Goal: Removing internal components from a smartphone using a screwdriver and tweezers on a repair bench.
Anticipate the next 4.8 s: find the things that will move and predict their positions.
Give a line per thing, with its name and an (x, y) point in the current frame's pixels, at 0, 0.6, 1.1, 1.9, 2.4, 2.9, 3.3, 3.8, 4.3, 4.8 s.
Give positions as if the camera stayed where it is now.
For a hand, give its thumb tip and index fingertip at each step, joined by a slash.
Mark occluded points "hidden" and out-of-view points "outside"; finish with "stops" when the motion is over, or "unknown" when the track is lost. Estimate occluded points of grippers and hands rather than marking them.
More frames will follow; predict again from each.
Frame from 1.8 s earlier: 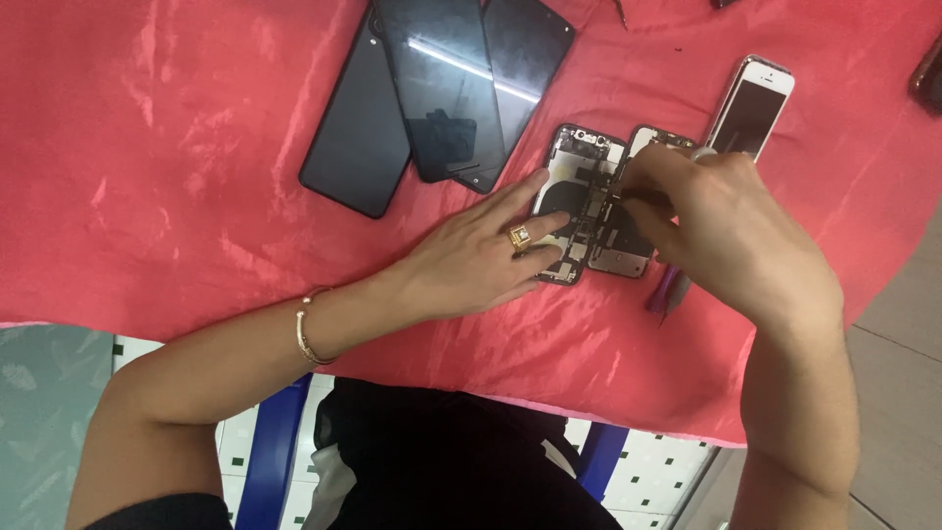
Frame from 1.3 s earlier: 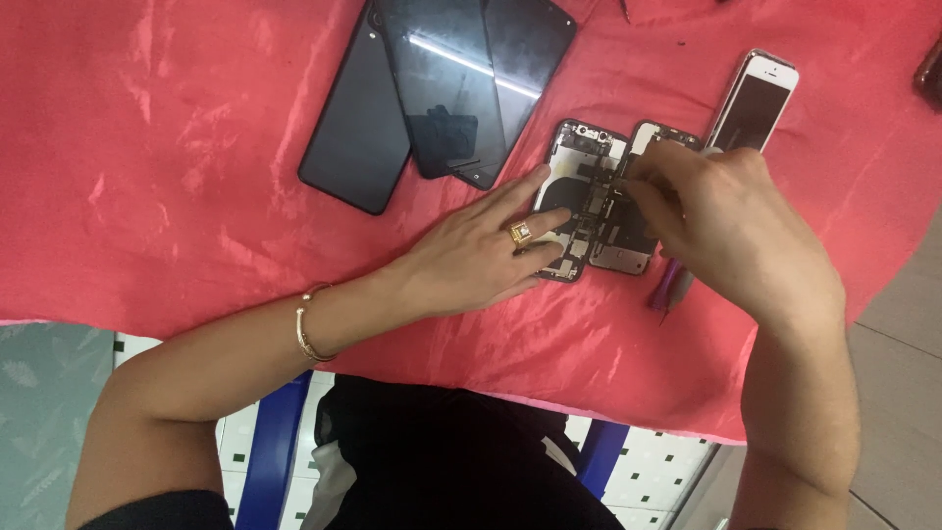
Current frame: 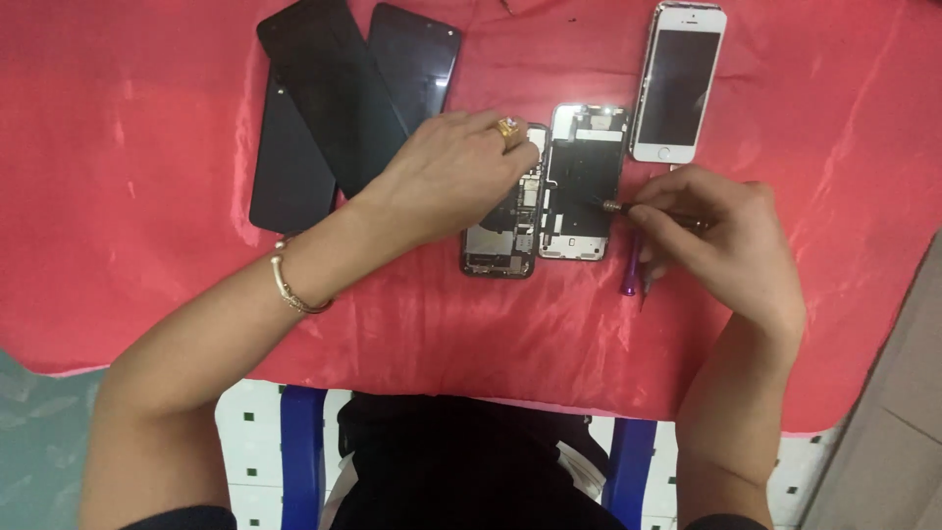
black precision screwdriver: (662, 216) (682, 238) (685, 249) (672, 253) (654, 235) (590, 182) (579, 176) (547, 172) (535, 167) (533, 171)
left hand: (478, 159)/(501, 164) (517, 161)/(511, 165) (529, 159)/(521, 163) (480, 192)/(476, 182) (481, 192)/(483, 162) (473, 281)/(465, 212) (471, 272)/(454, 218) (469, 272)/(456, 225) (463, 273)/(452, 226) (462, 275)/(453, 226)
right hand: (637, 211)/(636, 214) (656, 239)/(658, 236) (655, 247)/(658, 244) (641, 257)/(641, 250) (624, 245)/(623, 225) (581, 197)/(568, 176) (565, 187)/(560, 172) (548, 175)/(578, 191) (547, 168)/(561, 184) (549, 176)/(561, 189)

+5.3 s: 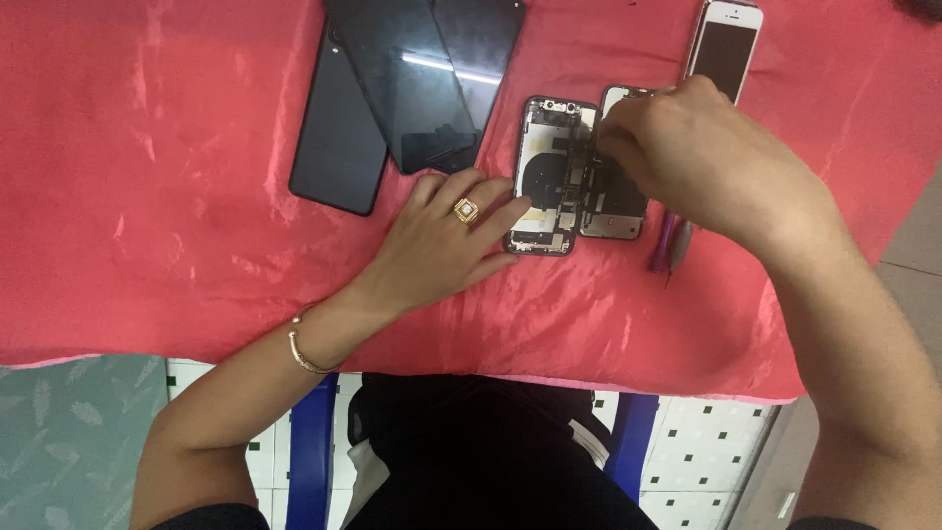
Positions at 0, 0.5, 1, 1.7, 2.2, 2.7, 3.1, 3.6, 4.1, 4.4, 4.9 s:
black precision screwdriver: (612, 140) (611, 145) (615, 136) (617, 137) (619, 139) (624, 143) (625, 152) (621, 153) (668, 154) (714, 174) (759, 188)
left hand: (518, 252)/(520, 201) (519, 258)/(518, 204) (519, 257)/(517, 204) (518, 257)/(516, 204) (514, 258)/(514, 205) (516, 258)/(514, 204) (515, 256)/(514, 205) (518, 257)/(514, 206) (523, 202)/(530, 183) (581, 157)/(576, 155) (609, 137)/(590, 140)
right hand: (609, 144)/(632, 170) (622, 154)/(609, 163) (621, 144)/(627, 153) (630, 144)/(630, 160) (624, 143)/(625, 169) (618, 147)/(619, 165) (629, 160)/(623, 163) (619, 159)/(634, 168) (664, 170)/(650, 147) (696, 180)/(695, 161) (740, 194)/(747, 177)

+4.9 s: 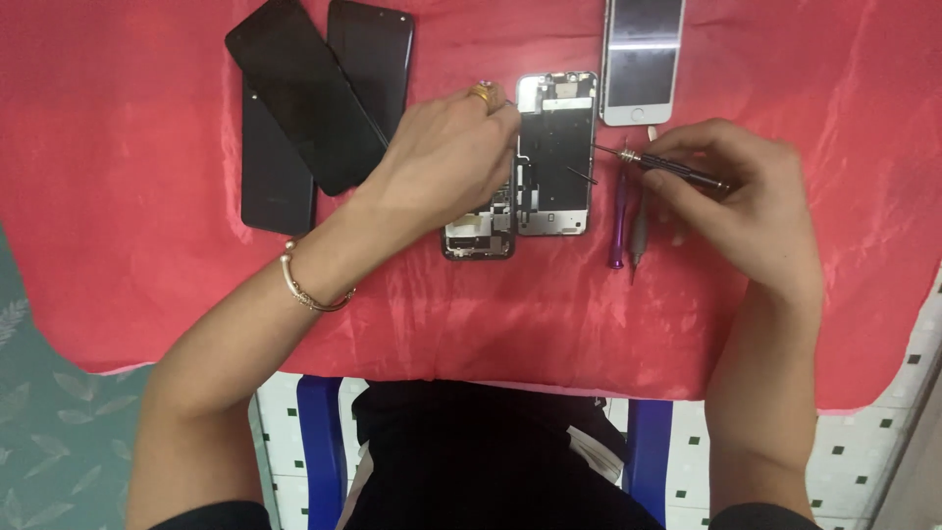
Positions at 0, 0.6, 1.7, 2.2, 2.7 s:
black precision screwdriver: (670, 166) (669, 178) (667, 182) (653, 184) (651, 185)
left hand: (505, 134)/(488, 139) (470, 142)/(483, 150) (451, 157)/(434, 170) (437, 179)/(436, 185) (439, 175)/(444, 176)
right hand: (650, 177)/(654, 156) (646, 185)/(650, 168) (646, 187)/(644, 171) (628, 190)/(627, 178) (631, 189)/(627, 176)

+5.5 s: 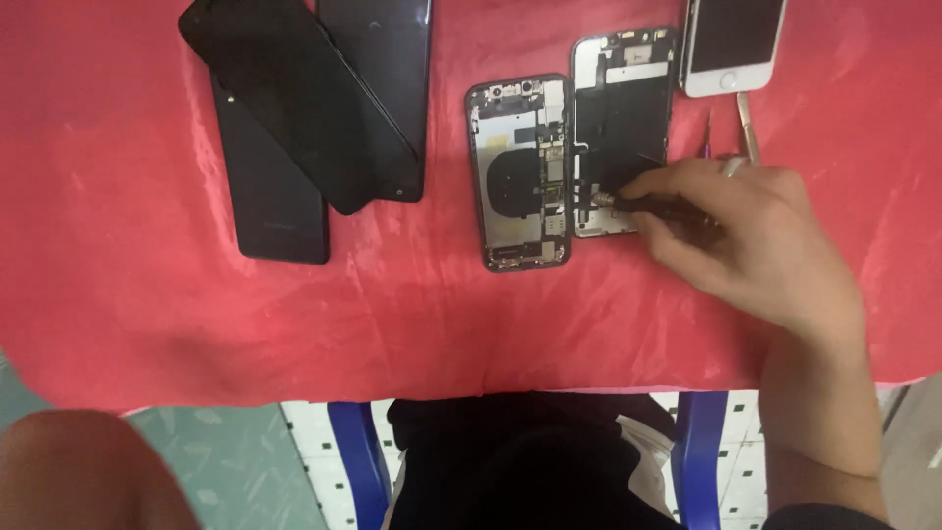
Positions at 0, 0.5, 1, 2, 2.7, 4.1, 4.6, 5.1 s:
black precision screwdriver: (655, 208) (652, 218) (646, 207) (621, 220) (564, 237) (564, 224) stops
right hand: (640, 220)/(635, 194) (641, 227)/(631, 207) (638, 222)/(627, 202) (621, 230)/(606, 210) (576, 240)/(592, 247) (573, 230)/(570, 217) (573, 240)/(562, 205) (571, 233)/(567, 212)

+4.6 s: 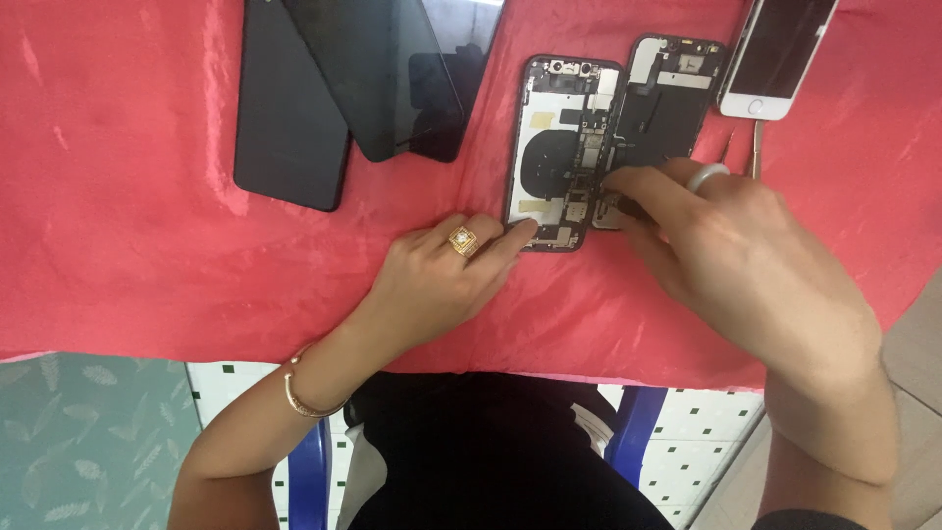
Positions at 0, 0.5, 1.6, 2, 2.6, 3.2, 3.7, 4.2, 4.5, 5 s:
left hand: (499, 236)/(527, 225) (494, 239)/(526, 225) (483, 239)/(521, 227) (476, 238)/(518, 227) (487, 244)/(521, 227) (504, 242)/(530, 227) (506, 244)/(531, 225) (500, 241)/(529, 228) stops
right hand: (626, 221)/(620, 186) (627, 214)/(625, 194) (630, 217)/(627, 199) (633, 218)/(626, 198) (632, 220)/(623, 198) (635, 226)/(630, 205) stops

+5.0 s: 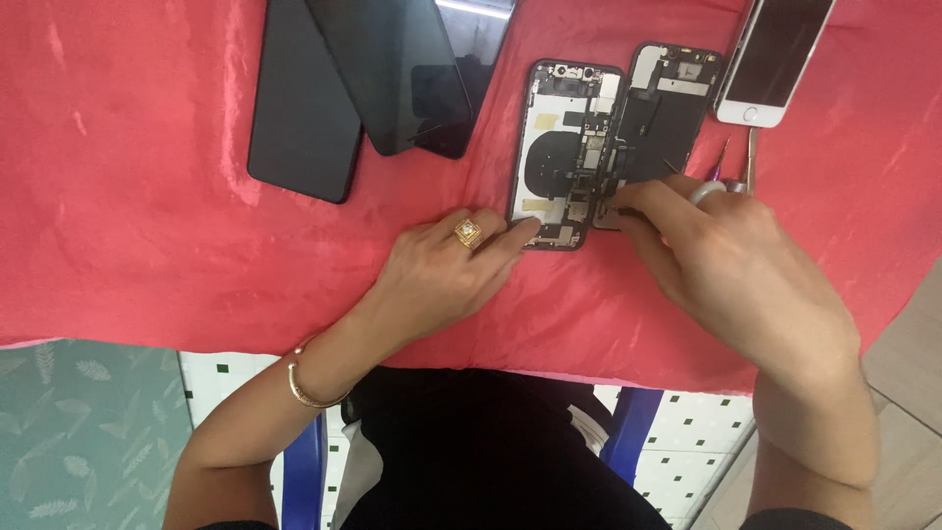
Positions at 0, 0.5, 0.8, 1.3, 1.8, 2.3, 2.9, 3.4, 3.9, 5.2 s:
black precision screwdriver: (627, 212) (633, 214) (635, 212) (634, 215) (634, 211) (627, 204) (684, 252) (631, 273) stops
metal tweezers: (751, 162) (751, 162) (751, 162) (751, 162) (751, 162) (751, 162) (751, 162) (751, 162) (760, 164) (612, 197)
left hand: (501, 235)/(530, 222) (504, 235)/(529, 221) (502, 234)/(528, 221) (500, 233)/(530, 224) (504, 235)/(529, 224) (505, 237)/(532, 226) (524, 253)/(536, 226) (533, 258)/(544, 236) (529, 254)/(543, 234) (517, 240)/(534, 223)
right hand: (630, 223)/(626, 206) (635, 222)/(623, 207) (635, 221)/(626, 209) (637, 222)/(627, 207) (634, 220)/(629, 206) (630, 220)/(632, 203) (673, 261)/(670, 247) (677, 288)/(685, 277) (773, 221)/(764, 191) (637, 204)/(637, 193)

